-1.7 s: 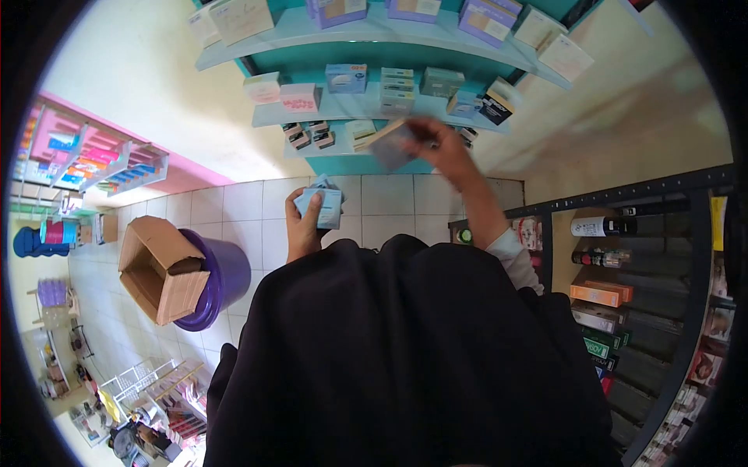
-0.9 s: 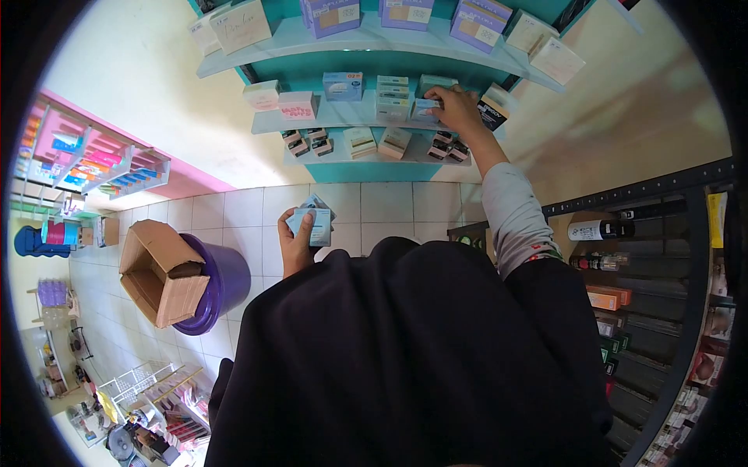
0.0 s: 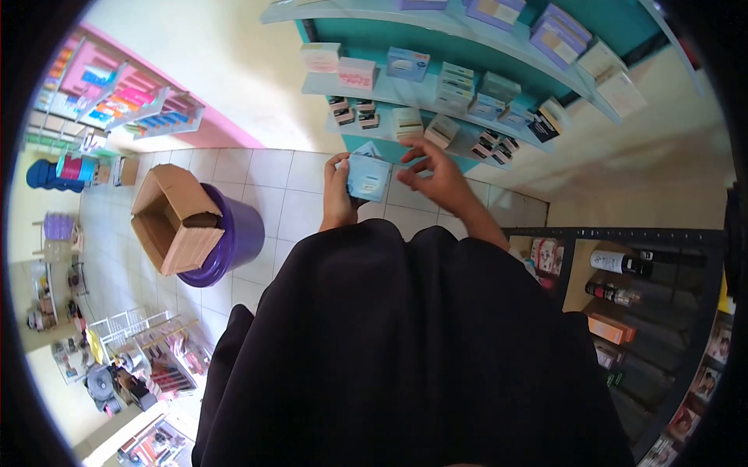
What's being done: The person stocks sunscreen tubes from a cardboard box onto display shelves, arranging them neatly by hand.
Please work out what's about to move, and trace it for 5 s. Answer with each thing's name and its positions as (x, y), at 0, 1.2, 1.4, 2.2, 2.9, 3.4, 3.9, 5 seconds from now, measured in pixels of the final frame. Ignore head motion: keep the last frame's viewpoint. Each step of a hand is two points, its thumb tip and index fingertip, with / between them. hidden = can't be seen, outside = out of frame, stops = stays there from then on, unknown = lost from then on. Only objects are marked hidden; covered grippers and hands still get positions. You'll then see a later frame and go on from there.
light blue box with tan edge: (368, 177) (408, 152) (406, 158) (371, 186) (405, 190) (454, 234) (403, 199) (281, 211)
light blue box with tan edge: hidden (325, 164) (326, 166) (346, 179) (389, 178) (445, 218) (376, 192) hidden
bunch of slim blue packs: (367, 149) (301, 173) (306, 173) (324, 177) (323, 168) (405, 83) hidden (256, 208)
white box with pink lettering: (355, 74) (355, 74) (355, 74) (355, 74) (355, 74) (355, 74) (355, 74) (334, 78)
left hand: (342, 162)/(348, 155) (334, 183)/(297, 147) (336, 186)/(306, 151) (345, 206)/(322, 159) (323, 177)/(320, 155) (397, 84)/(405, 70) (364, 180)/(372, 171) (267, 214)/(264, 200)
right hand: (404, 171)/(406, 149) (408, 163)/(405, 132) (405, 171)/(406, 138) (379, 180)/(366, 166) (419, 189)/(398, 177) (469, 237)/(455, 217) (394, 198)/(402, 184) (342, 80)/(343, 62)

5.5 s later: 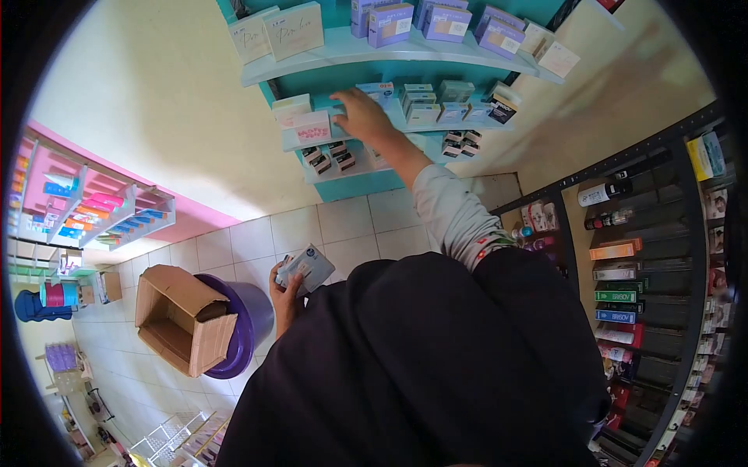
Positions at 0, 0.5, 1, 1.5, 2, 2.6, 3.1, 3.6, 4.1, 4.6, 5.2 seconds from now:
light blue box with tan edge: (311, 267) (311, 267) (310, 269) (312, 264) (326, 213) (334, 223) (371, 158) (355, 144) (391, 221) (465, 235) (469, 228)
light blue box with tan edge: hidden hidden hidden hidden (305, 220) (317, 224) (314, 231) (303, 237) (368, 210) (450, 217) (455, 209)
bunch of slim blue packs: (286, 270) (285, 268) (285, 274) (287, 269) (294, 222) (299, 228) (287, 241) (281, 248) (334, 215) (356, 109) (353, 118)
larger blue box: (378, 93) (362, 102) (369, 97) (373, 95) stops
left hand: (298, 274)/(287, 261) (298, 273)/(287, 260) (299, 276)/(285, 265) (301, 271)/(287, 259) (318, 229)/(294, 209) (326, 248)/(286, 209) (315, 250)/(282, 225) (305, 253)/(271, 233) (340, 211)/(331, 201) (354, 113)/(352, 100) (352, 122)/(353, 108)
right hand: (338, 117)/(335, 97) (359, 100)/(353, 93) (377, 92)/(367, 74) (380, 90)/(371, 71) (334, 222)/(328, 190) (347, 233)/(336, 197) (375, 162)/(381, 141) (365, 140)/(360, 124) (392, 217)/(379, 199) (470, 235)/(455, 220) (478, 228)/(462, 213)

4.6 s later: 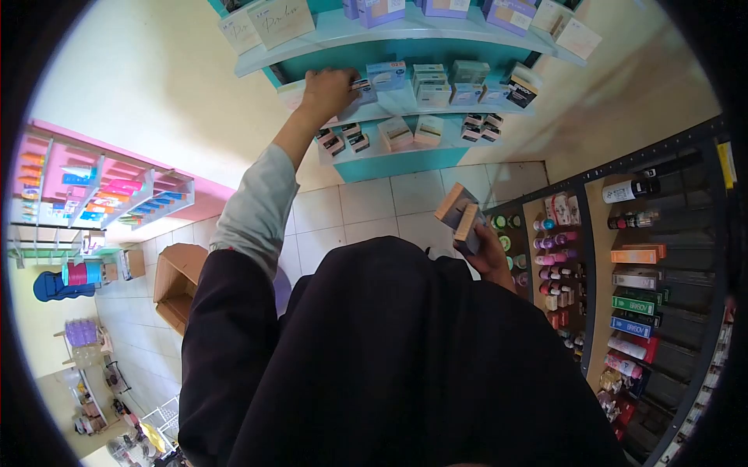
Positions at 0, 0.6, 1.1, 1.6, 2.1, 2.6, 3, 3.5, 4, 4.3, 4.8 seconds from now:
light blue box with tan edge: (470, 226) (474, 220) (469, 212) (404, 198) (343, 85) stops
light blue box with tan edge: (456, 205) (462, 198) (454, 189) (352, 188) (296, 237) (297, 244) (300, 242) (301, 238) (351, 193) (377, 79) (390, 94)
left hand: (356, 96)/(354, 82) (358, 104)/(359, 90) (380, 114)/(377, 85) (345, 200)/(350, 183) (292, 246)/(291, 234) (293, 252)/(291, 242) (297, 251)/(294, 241) (299, 247)/(297, 236) (344, 214)/(340, 195) (331, 227)/(325, 211) (324, 241)/(319, 227)
right hand: (476, 227)/(463, 209) (485, 220)/(470, 202) (477, 211)/(465, 189) (405, 203)/(401, 165) (358, 85)/(352, 72) (350, 84)/(342, 75) (348, 88)/(340, 79) (340, 75)/(338, 68) (354, 188)/(339, 172) (383, 84)/(378, 67) (395, 94)/(391, 82)

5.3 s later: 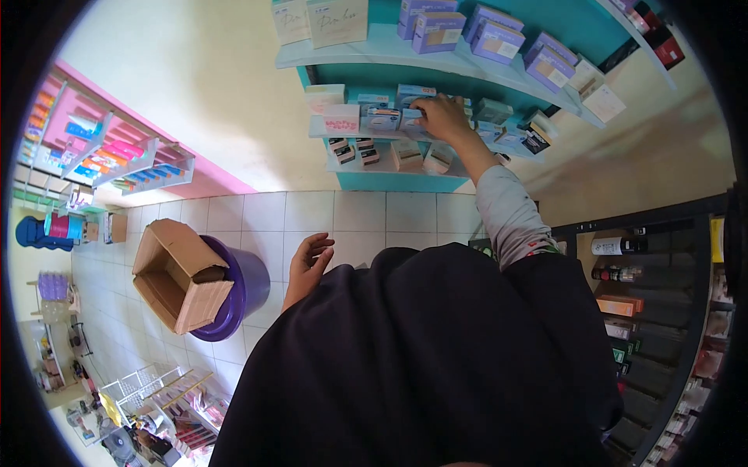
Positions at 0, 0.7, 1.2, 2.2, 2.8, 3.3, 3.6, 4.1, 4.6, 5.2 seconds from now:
left hand: (331, 250)/(327, 235) (336, 251)/(334, 235) (356, 267)/(356, 251) (394, 329)/(387, 319) (285, 378)/(279, 368) (253, 391)/(249, 382) (258, 385)/(255, 376) (291, 334)/(287, 324) (345, 289)/(336, 279) (344, 271)/(336, 262)
right hand: (418, 122)/(416, 108) (515, 137)/(520, 128) (501, 197)/(507, 187) (455, 300)/(452, 289) (350, 336)/(344, 327) (314, 355)/(309, 343) (347, 302)/(346, 290) (434, 181)/(439, 168) (428, 126)/(429, 109) (431, 144)/(431, 132)

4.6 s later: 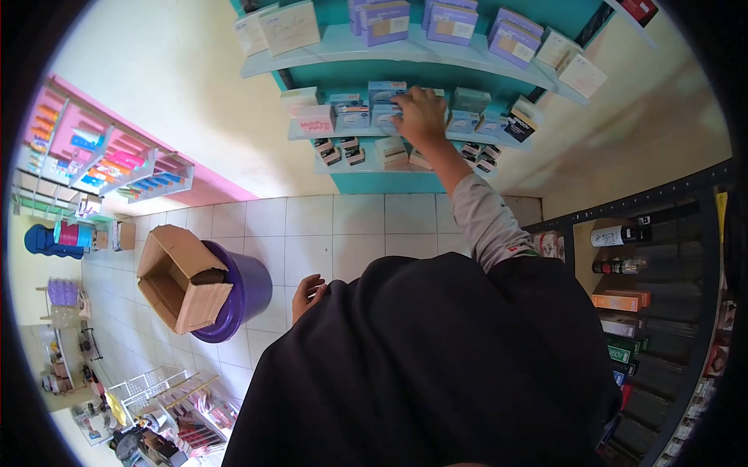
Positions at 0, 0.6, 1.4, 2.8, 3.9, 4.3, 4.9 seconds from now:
light blue box with tan edge: (463, 121) (463, 121) (463, 121) hidden (368, 244) (341, 259) (338, 265)
light blue box with tan edge: (386, 116) (389, 124) (387, 184) (389, 115) stops
left hand: (324, 285)/(317, 276) (322, 268)/(316, 259) (331, 280)/(325, 270) (337, 278)/(330, 269) (367, 256)/(356, 235) (342, 262)/(339, 253) (338, 269)/(333, 260)
right hand: (397, 118)/(396, 102) (398, 136)/(398, 123) (395, 188)/(395, 176) (424, 117)/(426, 98) (381, 240)/(381, 226) (391, 143)/(393, 128) (396, 122)/(394, 104)

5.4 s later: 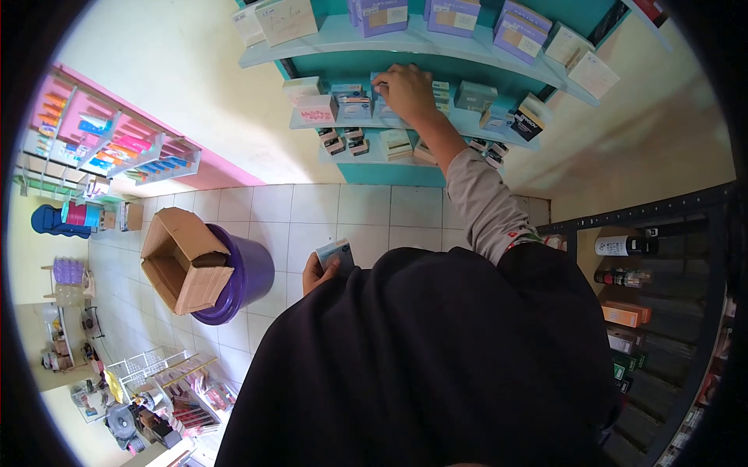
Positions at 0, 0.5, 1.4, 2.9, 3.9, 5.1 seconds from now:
light blue box with tan edge: (335, 257) (320, 261) (335, 258) (348, 258) (353, 257) (346, 262)
light blue box with tan edge: (386, 107) (385, 112) (330, 240) (339, 242) (343, 239) (340, 245)
right hand: (380, 91)/(379, 85) (397, 119)/(397, 102) (366, 131)/(365, 112) (472, 99)/(472, 79) (449, 114)/(447, 103) (445, 120)/(448, 103)

